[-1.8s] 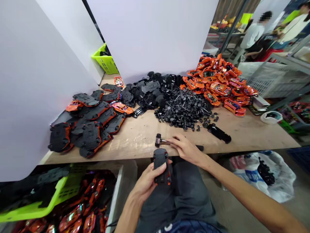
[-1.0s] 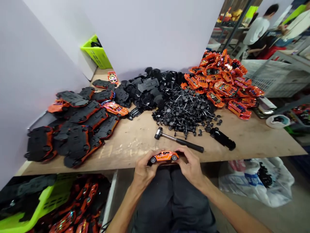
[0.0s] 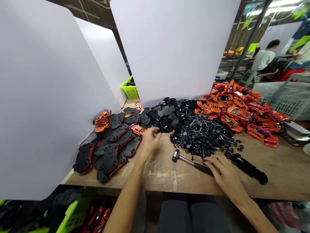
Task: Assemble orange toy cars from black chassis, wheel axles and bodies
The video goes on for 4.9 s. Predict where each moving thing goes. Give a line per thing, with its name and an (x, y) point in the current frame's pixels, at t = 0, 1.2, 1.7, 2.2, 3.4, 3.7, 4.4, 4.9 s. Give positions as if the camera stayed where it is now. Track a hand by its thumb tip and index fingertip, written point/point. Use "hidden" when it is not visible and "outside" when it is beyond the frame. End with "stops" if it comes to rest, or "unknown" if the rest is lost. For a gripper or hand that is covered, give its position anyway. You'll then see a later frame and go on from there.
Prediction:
black toy car chassis: hidden (162, 148) (169, 176) (167, 172) (174, 176) (172, 179) (175, 188) (177, 182)
orange toy car body: (262, 135) (262, 135) (262, 135) (262, 135) (274, 151) (279, 157) (171, 180) (171, 180)
left hand: (158, 133)/(158, 130) (167, 146)/(166, 143) (162, 163)/(164, 165) (165, 169)/(160, 161) (173, 172)/(164, 172) (172, 175)/(161, 171) (167, 175)/(160, 176) (167, 174)/(160, 176)
right hand: (210, 164)/(206, 161) (200, 166)/(195, 166) (169, 166)/(163, 166) (211, 157)/(209, 149) unknown

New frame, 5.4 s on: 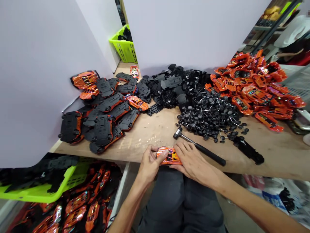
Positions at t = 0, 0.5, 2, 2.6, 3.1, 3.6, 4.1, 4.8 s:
small hammer with black handle: (198, 146) (198, 146) (198, 146) (198, 146) (198, 146) (198, 146) (200, 146) (200, 163)
black toy car chassis: (182, 156) (185, 151) hidden hidden hidden hidden (178, 178) (175, 172)
orange toy car body: (170, 156) (190, 160) (199, 159) (191, 157) (187, 160) (190, 164) (174, 186) (172, 182)
left hand: (170, 151)/(159, 151) (182, 162)/(175, 151) (187, 159)/(186, 156) (193, 162)/(183, 151) (184, 155)/(181, 157) (193, 176)/(191, 158) (180, 183)/(186, 178) (174, 176)/(182, 169)
right hand: (171, 168)/(170, 148) (194, 160)/(193, 149) (190, 158)/(192, 152) (193, 170)/(201, 145) (196, 160)/(190, 155) (192, 162)/(188, 157) (195, 145)/(194, 143) (207, 163)/(192, 154)

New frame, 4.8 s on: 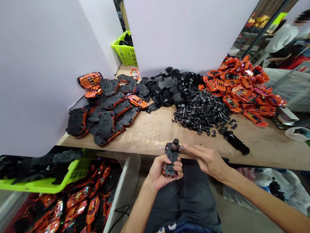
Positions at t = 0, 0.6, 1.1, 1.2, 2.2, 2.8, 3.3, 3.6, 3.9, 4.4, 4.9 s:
small hammer with black handle: (193, 152) (201, 147) (198, 137) stops
black toy car chassis: (170, 160) (171, 160) (170, 149) (174, 151) (104, 90) hidden hidden hidden hidden hidden hidden
orange toy car body: (168, 168) (166, 167) (170, 145) (171, 147) (103, 94) (93, 98) stops
black toy car chassis: (153, 107) (153, 107) (153, 107) (153, 107) (153, 107) (151, 115) (150, 124) (148, 130) (154, 139) (168, 150) (180, 148)
left hand: (170, 163)/(177, 158) (171, 161)/(177, 157) (178, 152)/(174, 141) (181, 152)/(178, 142) (111, 91)/(104, 93) (162, 116)/(160, 110) unknown
right hand: (198, 152)/(185, 143) (197, 147)/(187, 140) (185, 155)/(186, 144) (183, 152)/(185, 146) (193, 148)/(192, 142) (197, 147)/(194, 142) (188, 126)/(186, 124) (186, 136)/(181, 134) (184, 146)/(181, 138) (163, 161)/(164, 132) (252, 132)/(251, 128)

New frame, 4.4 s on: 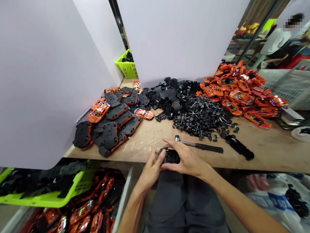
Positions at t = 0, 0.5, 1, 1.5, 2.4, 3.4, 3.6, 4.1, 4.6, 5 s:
black toy car chassis: (170, 157) (185, 155) (188, 148) (188, 152) (186, 160) hidden hidden (189, 148) hidden hidden
orange toy car body: (257, 120) (257, 120) (275, 127) (246, 135) (184, 154) (178, 151) (181, 152) (188, 153) (192, 152) (187, 146)
left hand: (165, 153)/(163, 155) (181, 149)/(173, 149) (182, 142)/(175, 143) (185, 147)/(175, 149) unknown
right hand: (164, 169)/(164, 139) (254, 135)/(253, 131) (272, 124)/(277, 119) unknown

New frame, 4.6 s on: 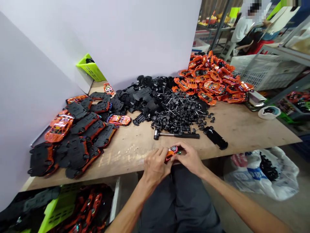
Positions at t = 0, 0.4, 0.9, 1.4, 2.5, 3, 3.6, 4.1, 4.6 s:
small hammer with black handle: (176, 135) (176, 135) (176, 135) (176, 135) (179, 145) (182, 147) (183, 147) (178, 142) (178, 142)
black toy car chassis: hidden hidden hidden hidden (155, 177) (155, 177) (156, 175) (154, 165) (161, 165)
orange toy car body: (170, 153) (162, 150) (162, 156) (167, 160) (151, 187) (151, 187) (153, 185) (154, 161) (160, 161)
left hand: (173, 156)/(169, 157) (166, 156)/(161, 148) (158, 154)/(160, 157) (167, 172)/(165, 160) (154, 178)/(162, 171) (154, 178)/(162, 171) (158, 176)/(164, 172) (159, 167)/(156, 154) (165, 164)/(165, 156)
right hand: (170, 157)/(172, 150) (167, 160)/(171, 143) (168, 157)/(164, 152) (165, 161)/(162, 157) (174, 157)/(160, 152) (175, 155)/(160, 151) (174, 148)/(166, 145) (165, 167)/(166, 157) (172, 159)/(169, 157)

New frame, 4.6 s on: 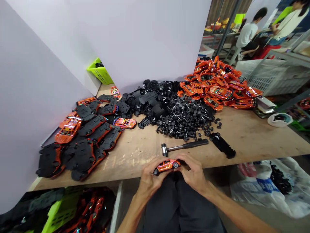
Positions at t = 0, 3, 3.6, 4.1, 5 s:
bunch of assembled orange toy cars: hidden (74, 163) (93, 155) (85, 201) hidden
left hand: (171, 169)/(172, 161) outside (89, 167)/(79, 158) outside/(56, 215) (67, 167)/(51, 163)
right hand: (178, 165)/(175, 162) (40, 193)/(45, 165) (112, 152)/(102, 142) (91, 190)/(98, 173) (108, 129)/(103, 119)

